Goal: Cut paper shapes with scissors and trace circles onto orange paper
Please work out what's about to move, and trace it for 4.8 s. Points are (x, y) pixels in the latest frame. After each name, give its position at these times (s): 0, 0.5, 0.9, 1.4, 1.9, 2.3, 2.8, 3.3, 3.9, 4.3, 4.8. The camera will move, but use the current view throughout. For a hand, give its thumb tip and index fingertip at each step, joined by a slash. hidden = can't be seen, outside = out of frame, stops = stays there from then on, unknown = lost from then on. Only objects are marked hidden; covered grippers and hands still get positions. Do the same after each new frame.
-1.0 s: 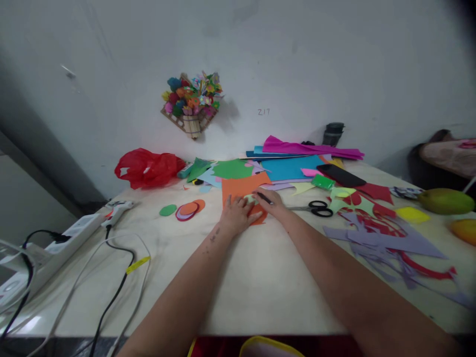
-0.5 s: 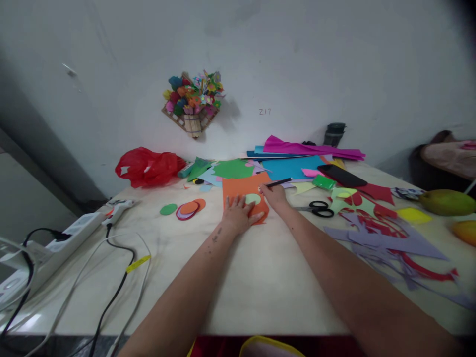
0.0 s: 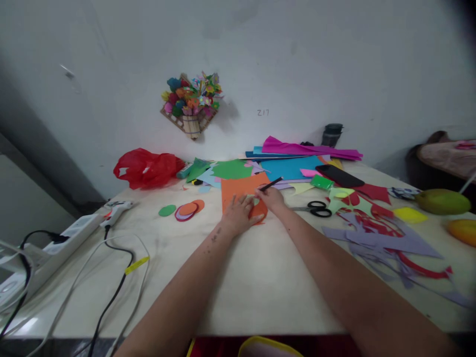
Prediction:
left hand: (264, 216)/(255, 204) (272, 212)/(260, 200) (270, 212)/(260, 200) (269, 213)/(259, 200) (268, 211)/(260, 201) (268, 211)/(260, 201) (267, 210)/(260, 201) (257, 206)/(259, 201) stops

